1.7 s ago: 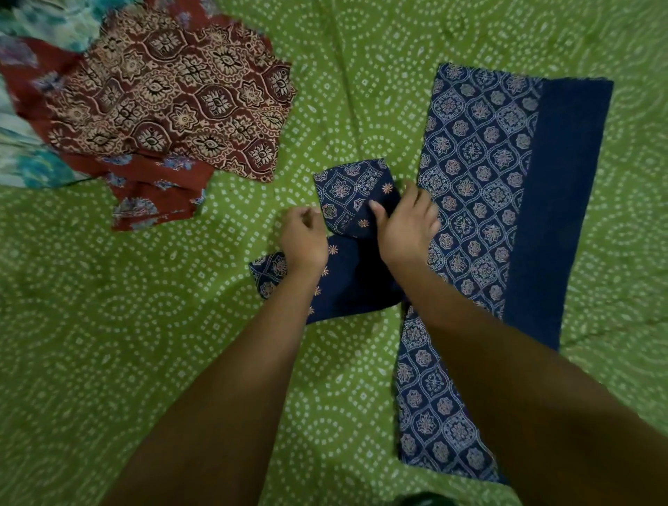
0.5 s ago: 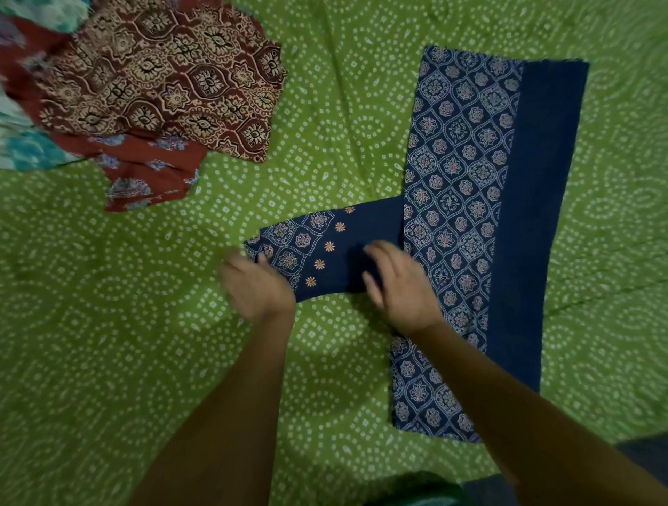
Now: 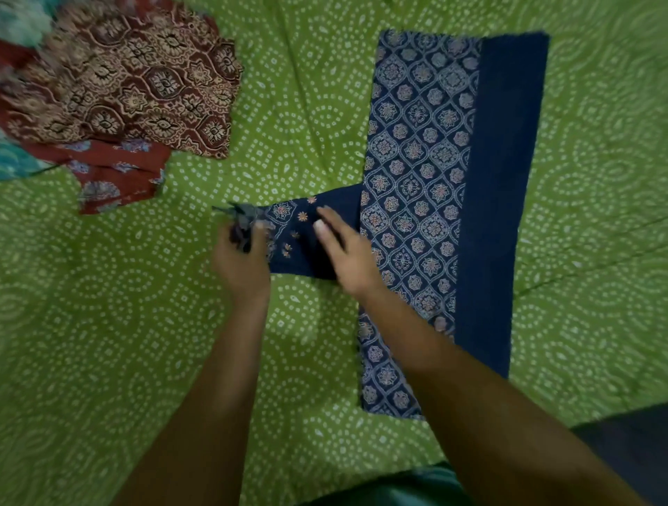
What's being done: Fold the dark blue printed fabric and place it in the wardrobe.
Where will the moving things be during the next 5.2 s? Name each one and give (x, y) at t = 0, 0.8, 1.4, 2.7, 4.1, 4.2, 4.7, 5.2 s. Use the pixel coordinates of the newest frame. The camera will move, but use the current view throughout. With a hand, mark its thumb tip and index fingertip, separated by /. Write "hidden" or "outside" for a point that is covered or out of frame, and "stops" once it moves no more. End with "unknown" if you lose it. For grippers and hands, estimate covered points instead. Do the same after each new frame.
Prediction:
dark blue printed fabric: (433, 221) (439, 228) (436, 214) (435, 218) (442, 159) (442, 157) (501, 195) hidden
left hand: (261, 222)/(252, 223) (411, 267)/(396, 226) (368, 297)/(400, 281) (351, 263)/(395, 243) (395, 132)/(351, 122) (398, 153)/(354, 150) (470, 141)/(446, 178) unknown
right hand: (319, 221)/(321, 208) (500, 289)/(506, 272) (482, 315)/(463, 297) (505, 287)/(479, 256) (513, 159)/(549, 152) (508, 172)/(533, 169) (638, 178)/(608, 191) unknown

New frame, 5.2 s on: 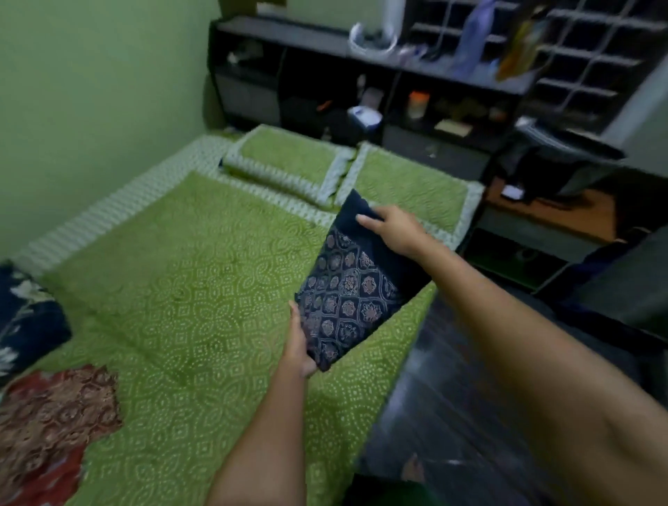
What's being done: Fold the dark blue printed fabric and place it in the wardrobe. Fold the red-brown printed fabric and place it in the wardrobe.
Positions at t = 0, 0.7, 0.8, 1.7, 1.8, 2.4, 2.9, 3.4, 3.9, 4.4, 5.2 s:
dark blue printed fabric: (357, 282) outside outside outside outside outside outside outside outside hidden hidden
left hand: (298, 295)/(326, 311) outside/(660, 207) outside outside outside outside outside outside outside outside unknown
right hand: (357, 215)/(364, 231) outside outside outside outside outside outside outside outside outside unknown

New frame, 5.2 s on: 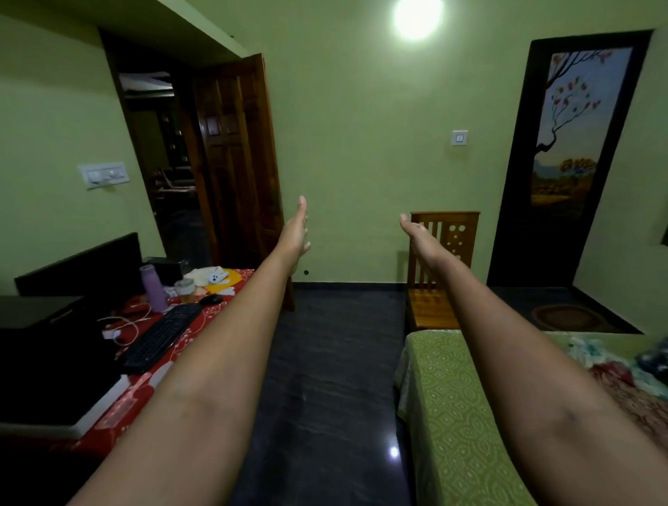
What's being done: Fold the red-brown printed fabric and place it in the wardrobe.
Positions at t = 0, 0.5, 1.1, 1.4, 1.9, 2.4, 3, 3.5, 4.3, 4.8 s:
red-brown printed fabric: (639, 405) (639, 405) (639, 405) (639, 405) (639, 405) (639, 405) (639, 405) (634, 405) (585, 293) (558, 270)
left hand: (305, 197)/(304, 209) (319, 179)/(317, 187) (390, 163)/(394, 170) (438, 155)/(447, 162) (507, 172)/(522, 183) (578, 244)/(581, 253) (563, 389)/(585, 389) (570, 389)/(586, 383) (579, 250)/(580, 256) (582, 210)/(574, 225)
right hand: (399, 214)/(407, 221) (382, 183)/(387, 191) (442, 172)/(451, 179) (489, 173)/(505, 182) (549, 198)/(576, 215) (623, 284)/(628, 300) (599, 430)/(623, 441) (618, 425)/(620, 424) (622, 242)/(612, 242) (578, 223)/(573, 224)

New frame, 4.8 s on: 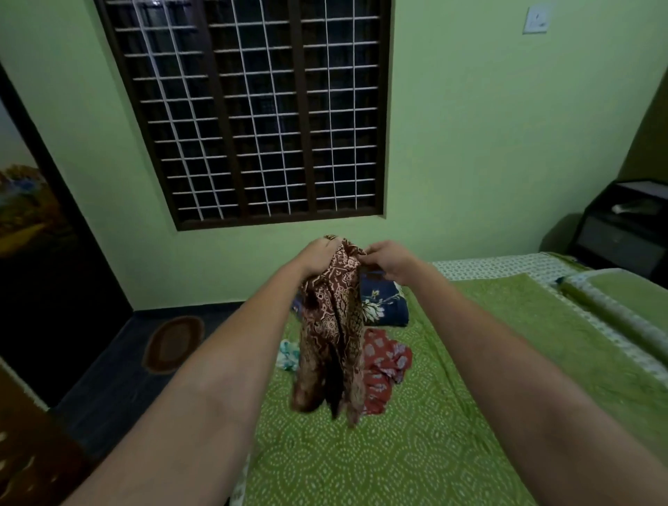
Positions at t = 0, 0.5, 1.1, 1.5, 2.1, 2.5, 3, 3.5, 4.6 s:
red-brown printed fabric: (332, 326) (334, 298) (354, 352) (333, 338) (341, 478) (342, 487) (343, 485) (340, 432) (348, 476)
left hand: (340, 237)/(339, 262) (319, 264)/(305, 265) (249, 302)/(250, 303) (246, 319)/(254, 321) outside (286, 463)/(267, 484) (287, 428)/(274, 436) (273, 379)/(268, 380) outside
right hand: (358, 257)/(358, 262) (395, 260)/(397, 264) (419, 299)/(418, 302) (426, 317)/(410, 307) outside (399, 466)/(424, 476) (394, 434)/(404, 437) (410, 384)/(418, 387) outside

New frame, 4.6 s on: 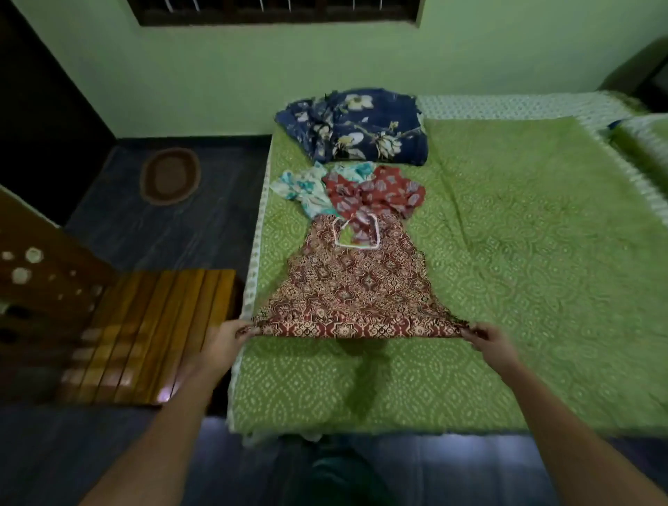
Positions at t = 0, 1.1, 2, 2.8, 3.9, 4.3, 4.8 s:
red-brown printed fabric: (358, 284) (357, 292) (356, 291) (357, 294) (320, 291) (319, 293) (325, 251)
left hand: (256, 334)/(257, 332) (291, 252)/(285, 255) (300, 319)/(288, 326) (367, 326)/(365, 306) (302, 307)/(304, 319) (296, 290)/(288, 303) (301, 236)/(299, 246)
right hand: (455, 333)/(466, 345) (424, 259)/(425, 259) (419, 331)/(426, 334) (427, 341)/(431, 344) (304, 325)/(303, 315) (346, 288)/(352, 295) (353, 244)/(353, 247)

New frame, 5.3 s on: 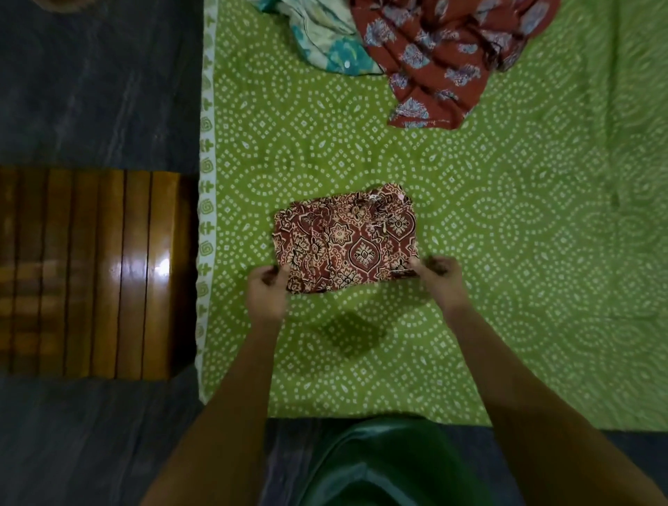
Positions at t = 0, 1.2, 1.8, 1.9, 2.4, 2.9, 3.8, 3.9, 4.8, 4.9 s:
red-brown printed fabric: (345, 241) outside hidden hidden hidden hidden hidden hidden hidden hidden
left hand: (291, 260)/(287, 271) outside unknown
right hand: (405, 257)/(419, 257) outside unknown

